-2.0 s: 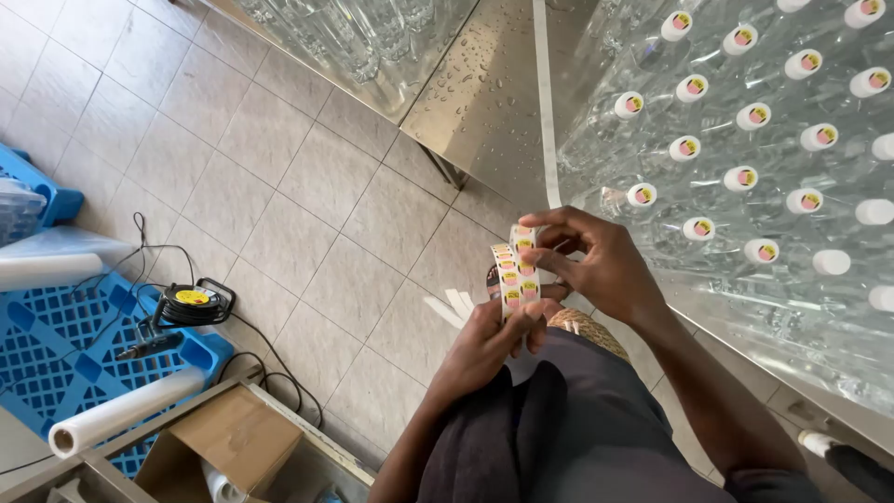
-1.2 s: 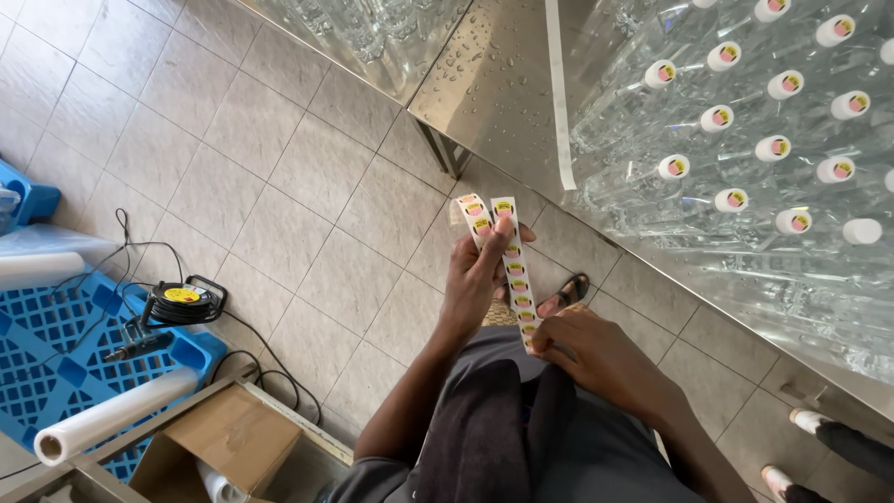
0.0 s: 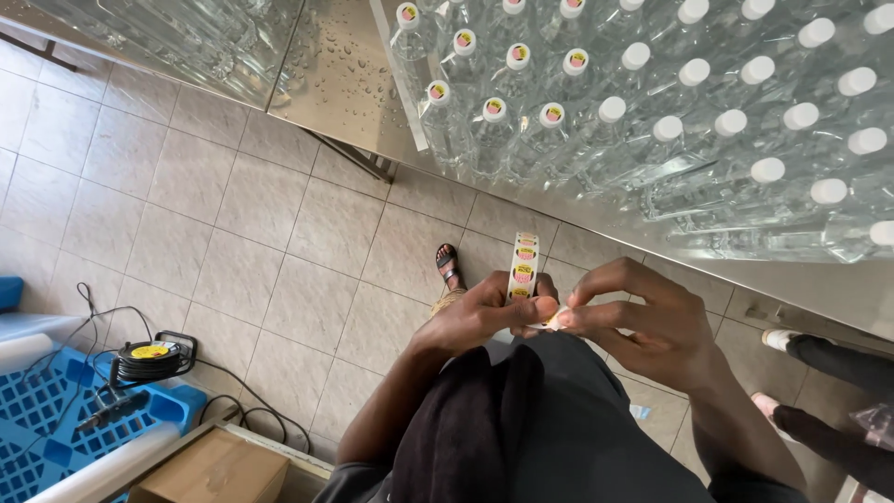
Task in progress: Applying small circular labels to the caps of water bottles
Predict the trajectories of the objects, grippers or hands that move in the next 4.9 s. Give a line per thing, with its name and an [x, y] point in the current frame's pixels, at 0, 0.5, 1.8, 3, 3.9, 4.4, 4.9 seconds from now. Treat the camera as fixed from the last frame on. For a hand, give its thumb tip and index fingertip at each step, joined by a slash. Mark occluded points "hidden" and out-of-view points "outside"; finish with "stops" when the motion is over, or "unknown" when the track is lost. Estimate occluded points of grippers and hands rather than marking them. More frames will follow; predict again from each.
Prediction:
strip of round labels: [522, 275] [511, 257] [478, 211] [494, 221] [539, 265] [490, 270] [400, 197]
round pink and yellow sticker: hidden hidden hidden hidden hidden [691, 164] [614, 99]
round pink and yellow sticker: hidden hidden hidden hidden hidden [713, 140] [628, 79]
left hand: [547, 301]/[547, 319] [581, 271]/[565, 279] [541, 232]/[535, 228] [561, 261]/[541, 253] [611, 311]/[586, 293] [547, 298]/[520, 302] [449, 217]/[429, 240]
right hand: [566, 325]/[565, 324] [583, 297]/[602, 288] [556, 232]/[574, 219] [583, 258]/[609, 229] [648, 309]/[684, 287] [696, 166]/[744, 133] [617, 94]/[637, 55]

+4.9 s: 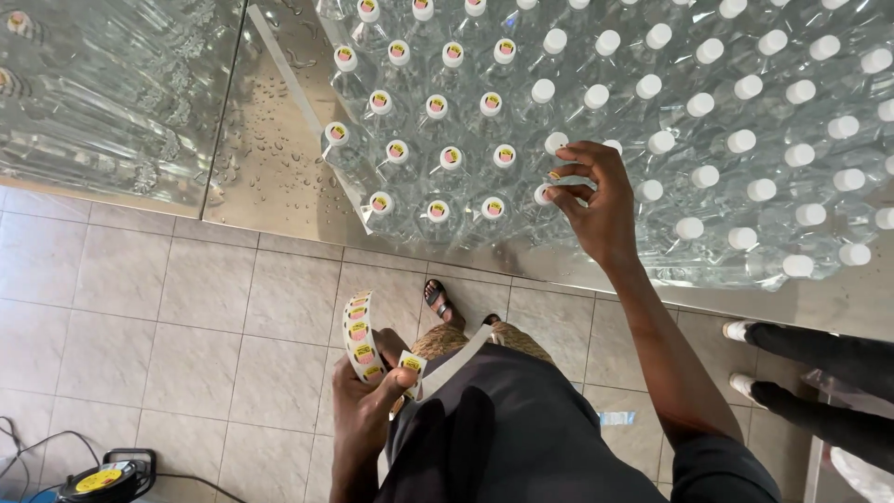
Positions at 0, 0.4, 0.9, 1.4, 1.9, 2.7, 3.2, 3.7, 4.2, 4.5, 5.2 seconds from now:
strip of round labels: [363, 347] [338, 304] [287, 299] [292, 280] [283, 283] [282, 286] [279, 301] [288, 294] [303, 291] [289, 315] [297, 316]
round pink and yellow sticker: [555, 175] [557, 159] [561, 140] stops
left hand: [416, 363]/[400, 380] [390, 325]/[376, 341] [339, 321]/[333, 341] [342, 293]/[339, 312] [332, 299]/[328, 316] [328, 291]/[328, 308] [325, 301]/[318, 318] [335, 295]/[335, 311] [374, 294]/[361, 312] [359, 311]/[341, 286] [371, 309]/[363, 324]
right hand: [548, 188]/[559, 156] [546, 185]/[564, 156] [567, 136]/[578, 109] [556, 127]/[559, 107] [545, 83]/[552, 58] [555, 61]/[552, 41] [558, 33]/[560, 35] [578, 38]/[566, 28] [354, 287]/[337, 274] [351, 299]/[335, 287] [355, 308]/[347, 298]

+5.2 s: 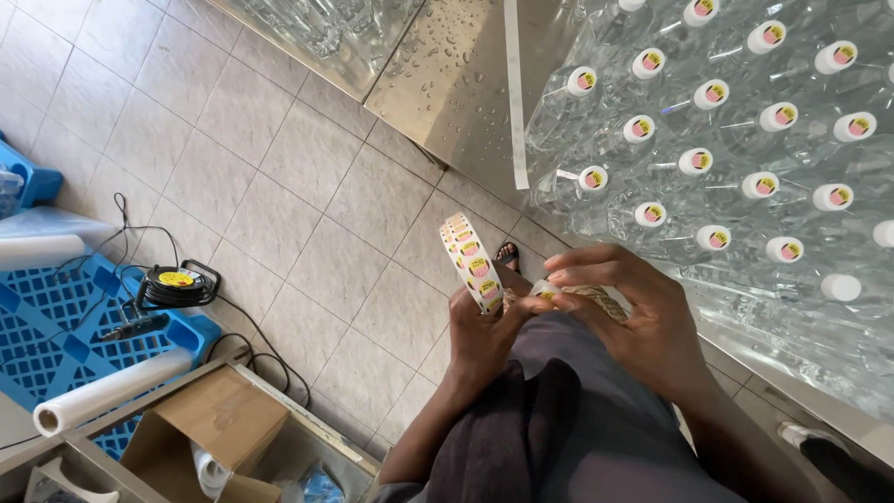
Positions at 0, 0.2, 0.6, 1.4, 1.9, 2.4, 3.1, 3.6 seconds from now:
strip of round labels: [478, 270] [478, 267] [481, 266] [493, 257] [497, 259] [519, 265] [604, 264] [577, 265]
left hand: [544, 292]/[527, 302] [553, 299]/[526, 303] [555, 299]/[535, 297] [572, 302]/[543, 296] [581, 319]/[557, 274] [580, 302]/[561, 295] [660, 296]/[661, 279] [630, 304]/[611, 303]
right hand: [555, 297]/[555, 285] [563, 306]/[564, 281] [568, 300]/[566, 279] [597, 291]/[601, 269] [583, 303]/[593, 255] [616, 304]/[639, 283] [693, 302]/[728, 272] [864, 244]/outside

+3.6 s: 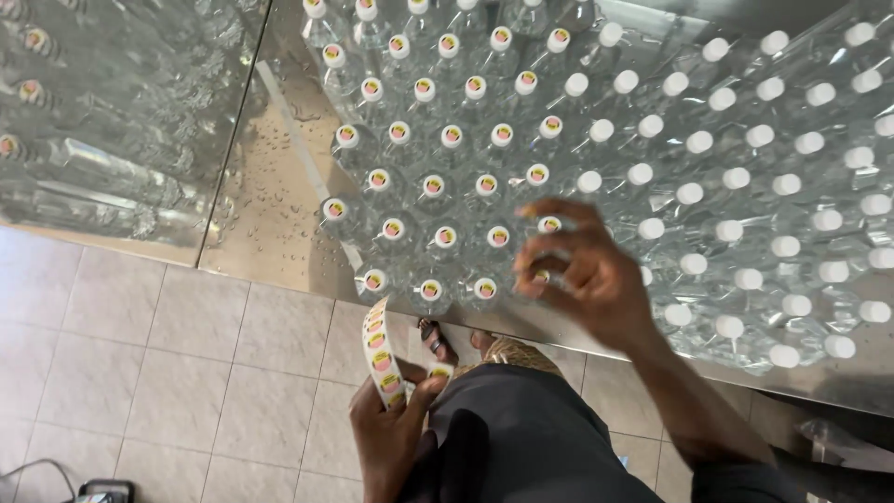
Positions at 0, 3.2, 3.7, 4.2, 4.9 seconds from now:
strip of round labels: [381, 363] hidden hidden [271, 405] [265, 415]
right hand: [521, 286]/[528, 246] [628, 79]/[629, 58] [638, 68]/[638, 49] [605, 132]/[611, 134] [610, 112]/[615, 116]

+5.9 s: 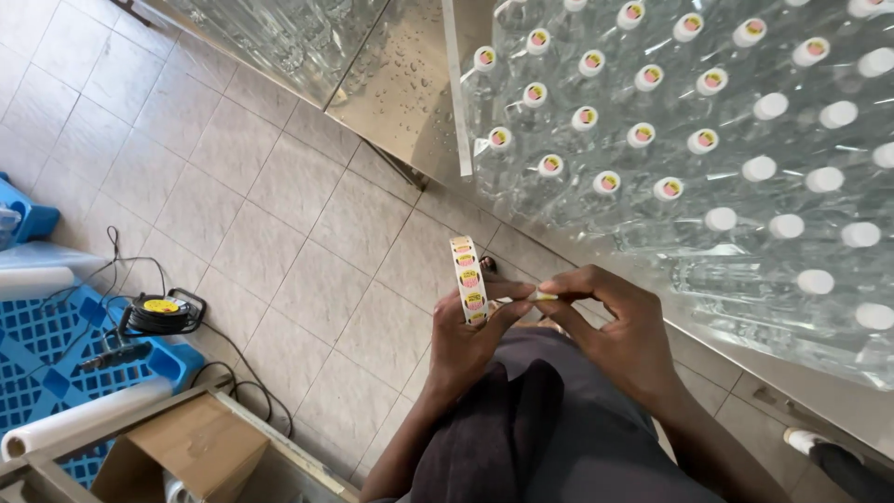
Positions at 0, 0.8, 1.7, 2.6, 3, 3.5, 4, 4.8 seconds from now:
strip of round labels: [469, 284] [613, 388] [578, 343] [554, 296] [531, 292] [486, 285] [471, 262] [484, 260]
left hand: [535, 302]/[530, 291] [693, 420]/[671, 387] [656, 389]/[637, 343] [608, 344]/[590, 334] [574, 329]/[576, 314] [525, 324]/[507, 325] [517, 291]/[498, 305] [531, 279]/[516, 298]
right hand: [541, 301]/[543, 279] [693, 426]/[714, 394] [655, 378]/[690, 327] [608, 351]/[650, 305] [587, 332]/[626, 295] [650, 294]/[699, 262] [725, 209]/[758, 184] [774, 160]/[796, 134]

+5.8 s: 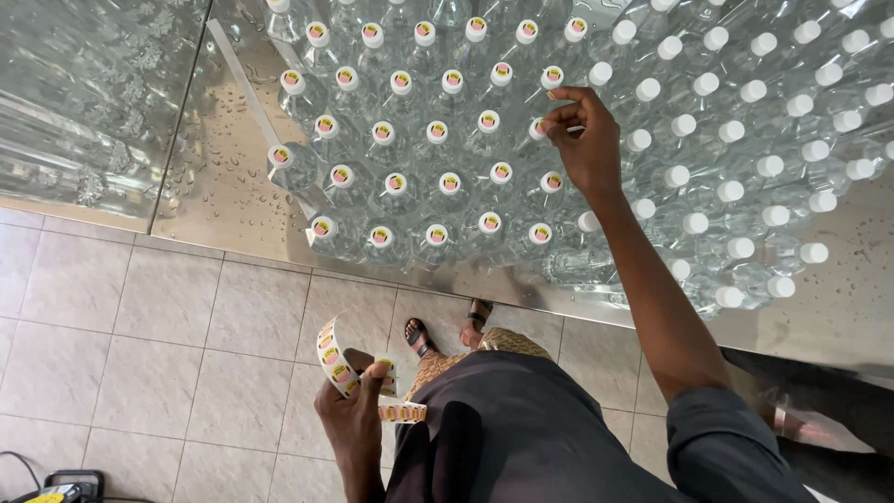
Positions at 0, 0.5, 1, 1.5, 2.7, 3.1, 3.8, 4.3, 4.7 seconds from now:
strip of round labels: [334, 361] [329, 358] [328, 361] [328, 359] [332, 361] [347, 368] [330, 399] [335, 409] [345, 406]
left hand: [381, 358]/[384, 377] [377, 358]/[378, 377] [374, 357]/[374, 375] [374, 356]/[374, 376] [380, 360]/[377, 366] [412, 379]/[397, 386] [400, 402]/[388, 392] [404, 416]/[390, 392] [414, 416]/[396, 405]
right hand: [550, 127]/[552, 98] [541, 112]/[546, 94] [598, 115]/[601, 116] [600, 117]/[600, 120] [553, 172]/[554, 164] [411, 384]/[395, 359] [405, 398]/[395, 387] [407, 418]/[410, 388] [413, 421]/[411, 391]

